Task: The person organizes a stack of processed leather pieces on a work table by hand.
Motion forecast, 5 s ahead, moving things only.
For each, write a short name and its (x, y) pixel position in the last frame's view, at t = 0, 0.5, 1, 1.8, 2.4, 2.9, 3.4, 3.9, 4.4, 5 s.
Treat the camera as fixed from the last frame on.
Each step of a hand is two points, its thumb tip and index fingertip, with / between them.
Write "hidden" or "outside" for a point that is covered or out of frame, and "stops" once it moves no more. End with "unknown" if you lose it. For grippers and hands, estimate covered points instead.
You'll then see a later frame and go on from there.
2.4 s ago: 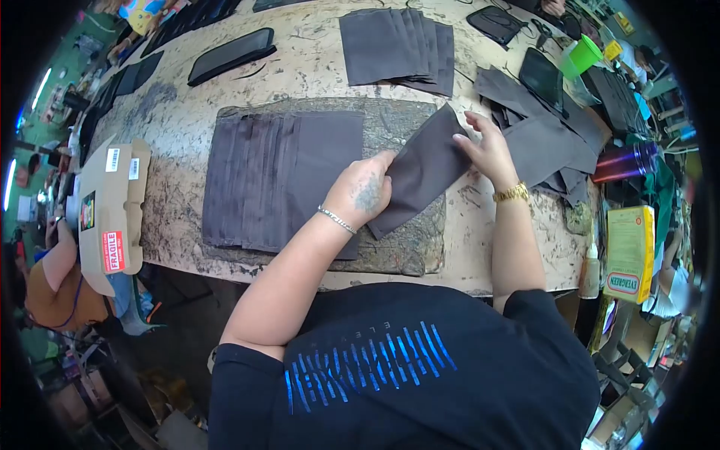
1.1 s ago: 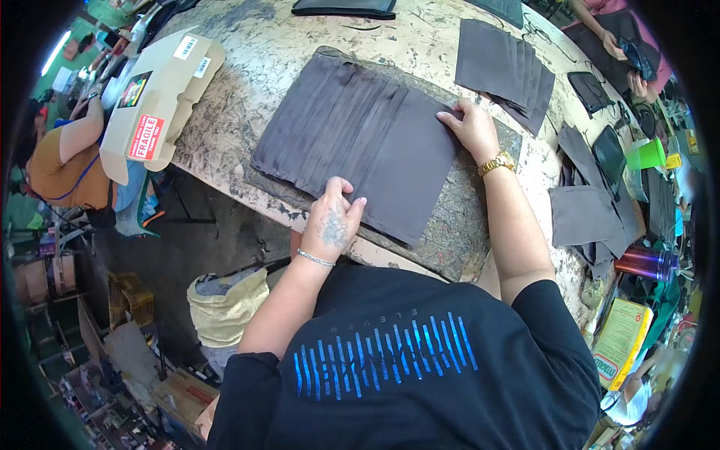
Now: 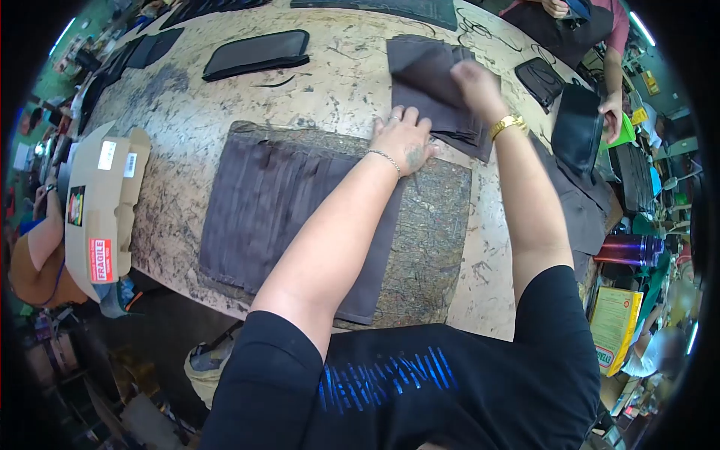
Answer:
dark gray rectangular leather piece: (430, 72) (600, 93) (570, 303) (408, 353) (358, 269) (353, 272) (377, 263) stops
dark gray rectangular leather piece: hidden (420, 76) (420, 76) (420, 76) (420, 76) (420, 76) (420, 76) (419, 84) (606, 57) (473, 262)
left hand: (435, 148)/(427, 122) (435, 110)/(415, 87) (431, 157)/(424, 210) (374, 374)/(404, 327) (332, 296)/(309, 261) (325, 301)/(302, 270) (312, 282)/(275, 251) (438, 169)/(432, 135) (443, 128)/(429, 113) (424, 305)/(451, 282)

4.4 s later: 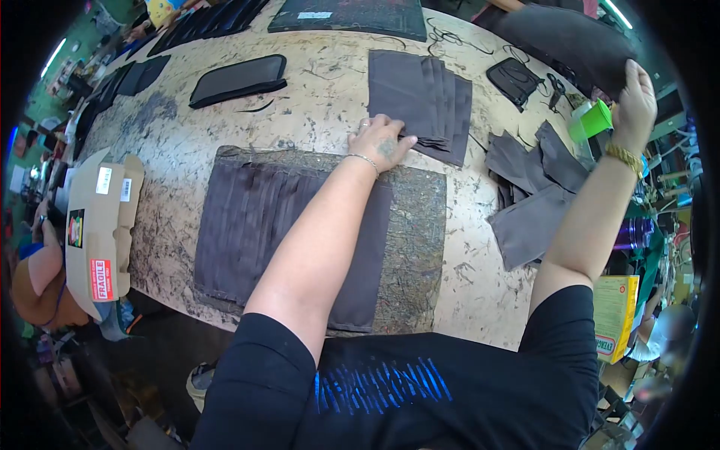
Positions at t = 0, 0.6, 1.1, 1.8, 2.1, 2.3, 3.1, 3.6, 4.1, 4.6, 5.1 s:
dark gray rectangular leather piece: (568, 45) (451, 268) (354, 288) (349, 263) (349, 266) (350, 264) (358, 257) stops
dark gray rectangular leather piece: (398, 90) (398, 90) (398, 90) (398, 90) (398, 90) (398, 90) (396, 86) (395, 83) (394, 85) (513, 73) (466, 284)
left hand: (414, 138)/(400, 125) (401, 305)/(425, 281) (332, 326)/(345, 291) (327, 314)/(314, 327) (322, 316)/(317, 333) (323, 316)/(312, 328) (358, 230)/(347, 210) (393, 151)/(387, 133) (386, 143)/(387, 130) (419, 110)/(415, 128) (400, 351)/(440, 319)
right hand: (628, 59)/(621, 55) (465, 261)/(481, 204) (439, 283)/(436, 190) (368, 191)/(383, 182) (366, 194)/(379, 184) (366, 196)/(380, 185) (393, 111)/(393, 113) (390, 125)/(387, 116) (408, 110)/(408, 106) (533, 124)/(539, 110) (484, 277)/(459, 229)

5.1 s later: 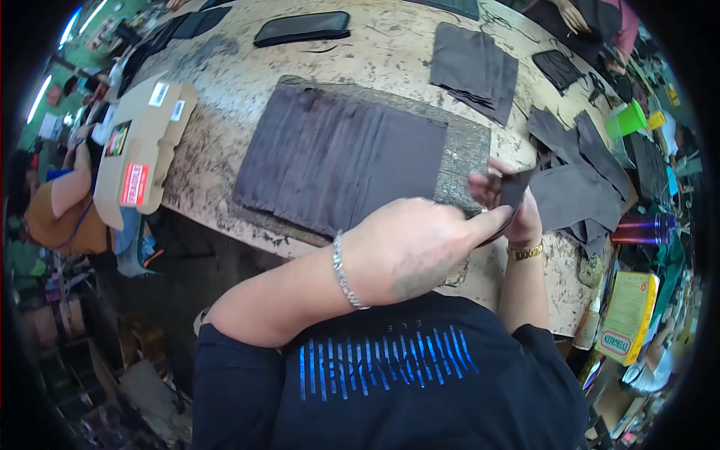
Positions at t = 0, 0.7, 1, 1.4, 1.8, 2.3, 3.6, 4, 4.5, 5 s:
dark gray rectangular leather piece: (512, 193) (409, 191) (409, 190) (416, 185) (416, 185) (416, 185) (416, 185) hidden hidden hidden
dark gray rectangular leather piece: (458, 56) (458, 56) (458, 56) (458, 56) (458, 55) (536, 27) (478, 230) (427, 191) (425, 196) (421, 198)
left hand: (448, 246)/(489, 216) (376, 229)/(363, 194) (374, 232)/(356, 201) (346, 174)/(322, 149) (438, 141)/(432, 118) (466, 108)/(455, 90) (421, 290)/(429, 264) (400, 242)/(388, 257) (394, 245)/(379, 260) (384, 244)/(380, 259)
right hand: (526, 203)/(503, 162) (437, 130)/(447, 126) (435, 134)/(446, 127) (457, 92)/(463, 82) (453, 77)/(454, 79) (581, 24)/(584, 24) (535, 185)/(525, 162) (437, 129)/(433, 115) (419, 125)/(426, 122) (417, 124)/(419, 120)

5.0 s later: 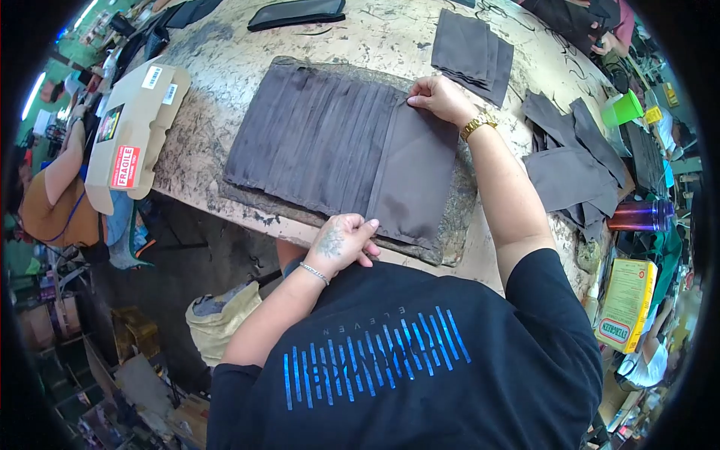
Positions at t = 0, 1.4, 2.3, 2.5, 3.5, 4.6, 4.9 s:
dark gray rectangular leather piece: (415, 177) (421, 154) stops
dark gray rectangular leather piece: (459, 43) (459, 43) (461, 36) (468, 34) (588, 25) (529, 187) (460, 196)
left hand: (378, 221)/(374, 237) (403, 139)/(388, 134) (452, 91)/(444, 71) (455, 87)/(443, 72) (434, 57)/(422, 62) (470, 231)/(510, 211) (435, 233)/(435, 216)
right hand: (411, 102)/(413, 99) (454, 69)/(456, 70) (452, 49)/(452, 51) (477, 26)/(475, 30) unknown

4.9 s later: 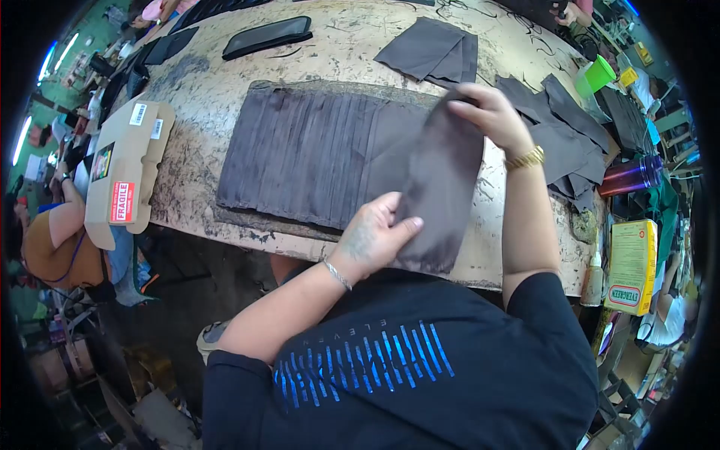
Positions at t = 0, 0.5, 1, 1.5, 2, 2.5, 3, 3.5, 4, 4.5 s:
dark gray rectangular leather piece: (441, 186) (412, 172) (412, 167) (412, 167) (412, 167) (412, 167) (412, 167) hidden hidden hidden
dark gray rectangular leather piece: (417, 47) (417, 47) (417, 47) (417, 47) (418, 38) (415, 124) (451, 179) (419, 174) (422, 171) (427, 135)
left hand: (421, 224)/(420, 209) (385, 219)/(381, 236) (364, 130)/(354, 130) (371, 117)/(366, 115) (385, 123)/(381, 117) (414, 102)/(420, 99) (427, 216)/(420, 177) (396, 211)/(380, 176) (392, 209)/(380, 187) (435, 199)/(439, 168)
right hand: (454, 107)/(453, 103) (403, 117)/(407, 102) (391, 196)/(395, 153) (384, 205)/(390, 162) (410, 66)/(411, 60) (425, 177)/(434, 148) (475, 122)/(469, 106) (438, 126)/(448, 123) (440, 123)/(451, 127) (440, 125)/(453, 126)

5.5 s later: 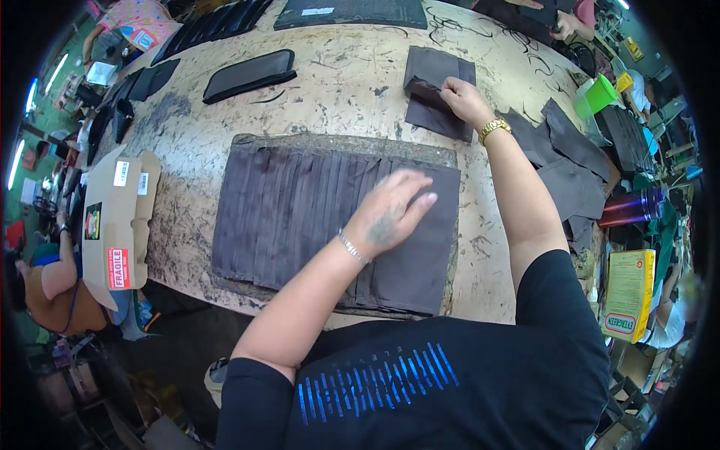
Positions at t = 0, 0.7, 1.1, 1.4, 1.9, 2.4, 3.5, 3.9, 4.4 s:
dark gray rectangular leather piece: (431, 79) (440, 169) (557, 270) (431, 260) (426, 254) (444, 245) stops
dark gray rectangular leather piece: hidden hidden (443, 93) (443, 93) (443, 93) (443, 93) (455, 128) (451, 195) (499, 183)
dark gray rectangular leather piece: hidden hidden hidden hidden hidden hidden hidden (423, 70) (440, 93)
left hand: (433, 201)/(429, 178) (455, 139)/(459, 109) (494, 309)/(531, 256) (403, 292)/(388, 242) (392, 298)/(381, 255) outside/(364, 397) (419, 50)/(446, 75) (382, 39)/(401, 39) (418, 124)/(428, 79)
right hand: (444, 90)/(446, 92) (473, 220)/(485, 192) (589, 208)/(586, 203) (443, 174)/(445, 169) (428, 175)/(435, 167) (433, 130)/(434, 123) (462, 190)/(464, 184) (473, 262)/(476, 256) (520, 238)/(522, 233)

